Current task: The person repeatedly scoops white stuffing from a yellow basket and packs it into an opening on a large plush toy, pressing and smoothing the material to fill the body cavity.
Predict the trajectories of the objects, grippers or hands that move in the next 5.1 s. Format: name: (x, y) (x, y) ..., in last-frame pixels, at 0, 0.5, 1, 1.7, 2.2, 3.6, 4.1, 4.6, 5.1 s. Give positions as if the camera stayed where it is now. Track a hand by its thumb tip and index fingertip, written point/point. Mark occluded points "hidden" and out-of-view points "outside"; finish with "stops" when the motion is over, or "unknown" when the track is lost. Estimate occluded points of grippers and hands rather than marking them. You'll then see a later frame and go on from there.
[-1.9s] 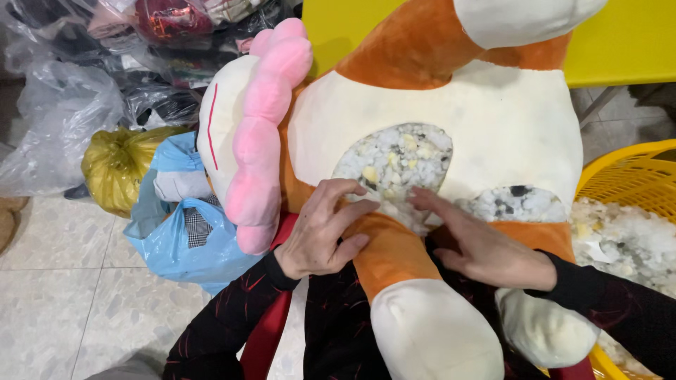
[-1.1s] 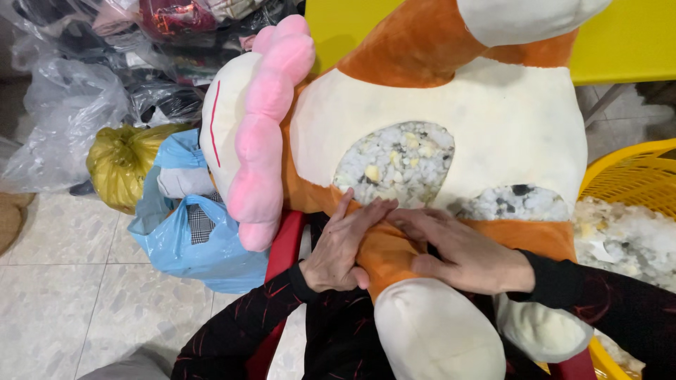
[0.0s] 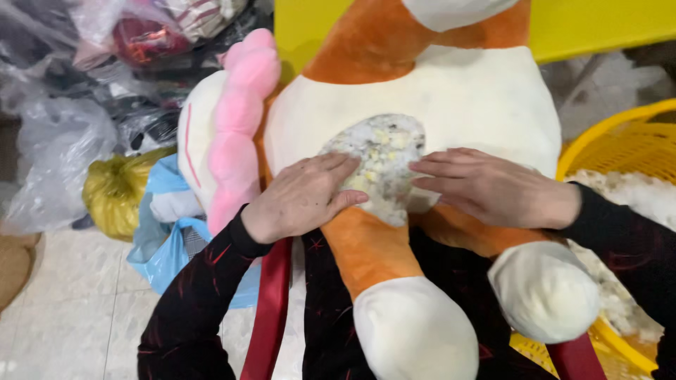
large orange and white plush toy: (386, 125) (373, 121) (373, 121) (373, 121) (370, 118) (369, 121) (364, 123) (363, 129) (348, 130)
clump of white stuffing: hidden hidden hidden outside (363, 158) hidden hidden hidden hidden
left hand: (361, 197)/(353, 159) (614, 239)/(651, 209) (645, 258)/(644, 240) outside (359, 170)/(369, 140) (334, 236)/(328, 209) (333, 281)/(330, 225) (327, 266)/(344, 221) (295, 280)/(285, 222)
right hand: (446, 208)/(416, 182) (608, 212)/(603, 194) (559, 259)/(553, 256) (663, 185)/(645, 156) (374, 168)/(370, 144) (408, 252)/(365, 197) (379, 259)/(347, 194) (397, 265)/(351, 194) (348, 233)/(306, 177)

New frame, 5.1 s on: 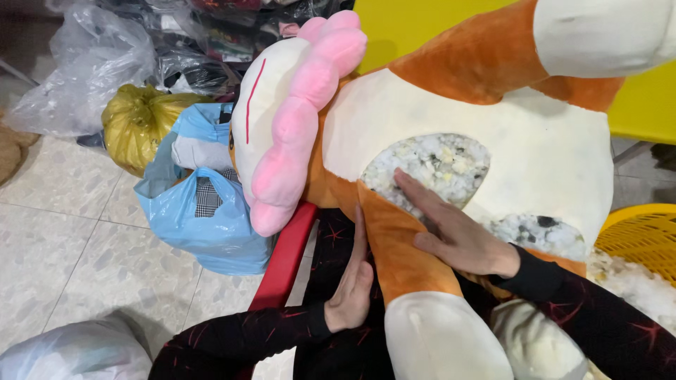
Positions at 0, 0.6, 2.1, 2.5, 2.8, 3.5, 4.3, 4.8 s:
large orange and white plush toy: (441, 142) (442, 151) (441, 148) (446, 141) (484, 134) (467, 142) (467, 142) (473, 139)
left hand: (367, 266)/(356, 207) (383, 239)/(357, 192) (409, 375)/(453, 304) (417, 283)/(445, 235) (414, 269)/(449, 224) (412, 292)/(419, 241) (403, 290)/(415, 242) (408, 287)/(416, 245)
right hand: (415, 239)/(398, 173) (389, 232)/(399, 244) (403, 201)/(407, 208) (471, 247)/(454, 233) (465, 261)/(440, 214) (475, 254)/(444, 205) (470, 248)/(442, 197) (465, 248)/(447, 216)

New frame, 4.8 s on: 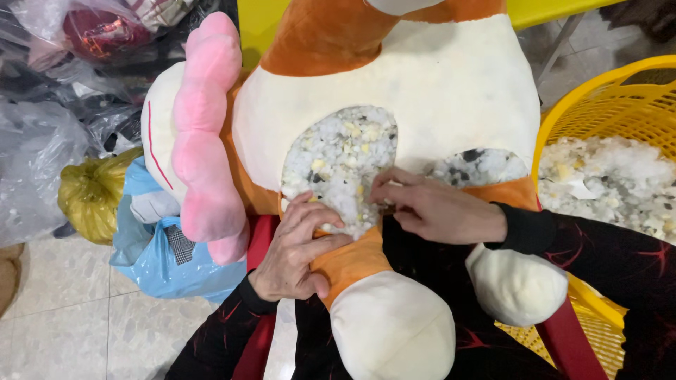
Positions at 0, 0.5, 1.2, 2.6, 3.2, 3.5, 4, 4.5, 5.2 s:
left hand: (331, 295)/(346, 240) (321, 300)/(344, 243) (358, 261)/(366, 197) (370, 225)/(371, 229) (369, 240)/(360, 245) (359, 219)/(360, 206) (356, 232)/(368, 192) (327, 235)/(353, 182) (329, 327)/(365, 297)
right hand: (396, 222)/(362, 201) (389, 269)/(353, 236) (412, 221)/(377, 164) (435, 200)/(406, 183) (425, 202)/(403, 184) (414, 211)/(388, 190) (405, 256)/(357, 237) (387, 258)/(367, 256) (403, 237)/(354, 184)

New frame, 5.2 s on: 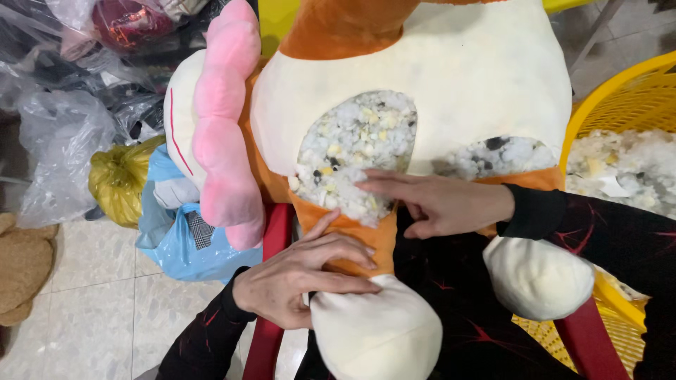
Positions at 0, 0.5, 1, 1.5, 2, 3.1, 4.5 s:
large orange and white plush toy: (372, 102) (369, 115) (378, 106) (428, 99) (428, 99) (428, 99) (354, 102)
clump of white stuffing: hidden hidden hidden hidden hidden outside (365, 139)
left hand: (336, 322)/(371, 294) (299, 308)/(330, 280) (377, 270)/(387, 238) (525, 291)/(565, 258) (616, 259)/(646, 216) outside (338, 171)/(347, 152)
right hand: (413, 235)/(365, 181) (391, 261)/(369, 239) (469, 202)/(449, 185) (586, 222)/(595, 199) (551, 229)/(549, 221) outside (407, 143)/(388, 123)

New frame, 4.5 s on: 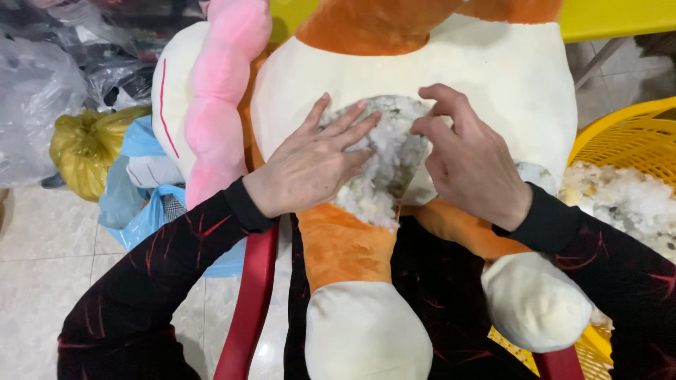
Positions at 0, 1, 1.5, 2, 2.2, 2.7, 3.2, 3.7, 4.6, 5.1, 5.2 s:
large orange and white plush toy: (382, 106) (396, 113) (397, 113) (397, 119) (400, 113) (394, 117) (404, 113) (398, 115) (400, 111) (397, 120) (397, 118)
clump of white stuffing: (389, 146) (382, 168) (367, 173) (367, 174) (371, 173) (367, 172) (375, 151) (384, 145) (374, 158) (383, 168) (390, 165)
left hand: (355, 174)/(366, 156) (374, 204)/(383, 133) (357, 214)/(368, 135) (355, 220)/(368, 140) (356, 219)/(367, 140) (353, 218)/(363, 139) (356, 213)/(374, 175) (345, 179)/(394, 161) (349, 217)/(349, 194) (343, 215)/(325, 221) (349, 215)/(333, 212)
right hand: (432, 157)/(416, 133) (409, 163)/(415, 155) (391, 216)/(392, 209) (386, 254)/(393, 243) (405, 239)/(394, 194) (406, 243)/(371, 215) (423, 237)/(392, 212) (419, 222)/(400, 197) (381, 213)/(383, 191) (412, 203)/(400, 174) (424, 205)/(410, 174)

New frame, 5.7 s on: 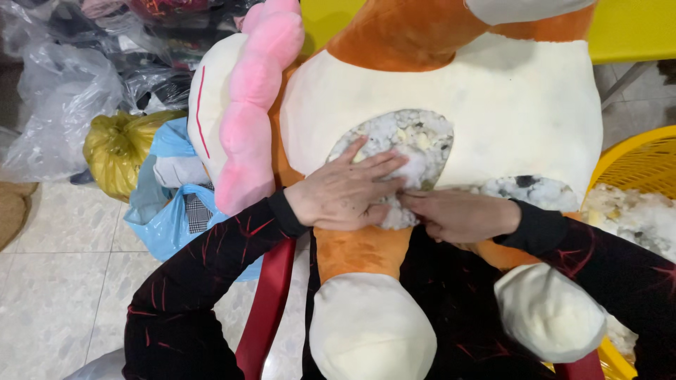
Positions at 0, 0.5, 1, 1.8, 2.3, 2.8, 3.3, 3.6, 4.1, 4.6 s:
large orange and white plush toy: (408, 119) (408, 112) (406, 113) (405, 118) (403, 110) (390, 116) (392, 120) stops
left hand: (385, 212)/(405, 178) (372, 205)/(384, 165) (372, 209)/(386, 168) (374, 210)/(391, 171) (302, 198)/(318, 176) (308, 214)/(300, 183) (326, 226)/(333, 199) (328, 221)/(327, 199) (326, 217)/(329, 207) (331, 203)/(334, 195)
right hand: (433, 227)/(398, 199) (446, 246)/(399, 210) (422, 241)/(387, 208) (417, 240)/(392, 204) (389, 224)/(361, 171) (372, 235)/(344, 183) (374, 233)/(344, 191) (382, 238)/(359, 184) (379, 209)/(375, 199) (392, 222)/(377, 198)

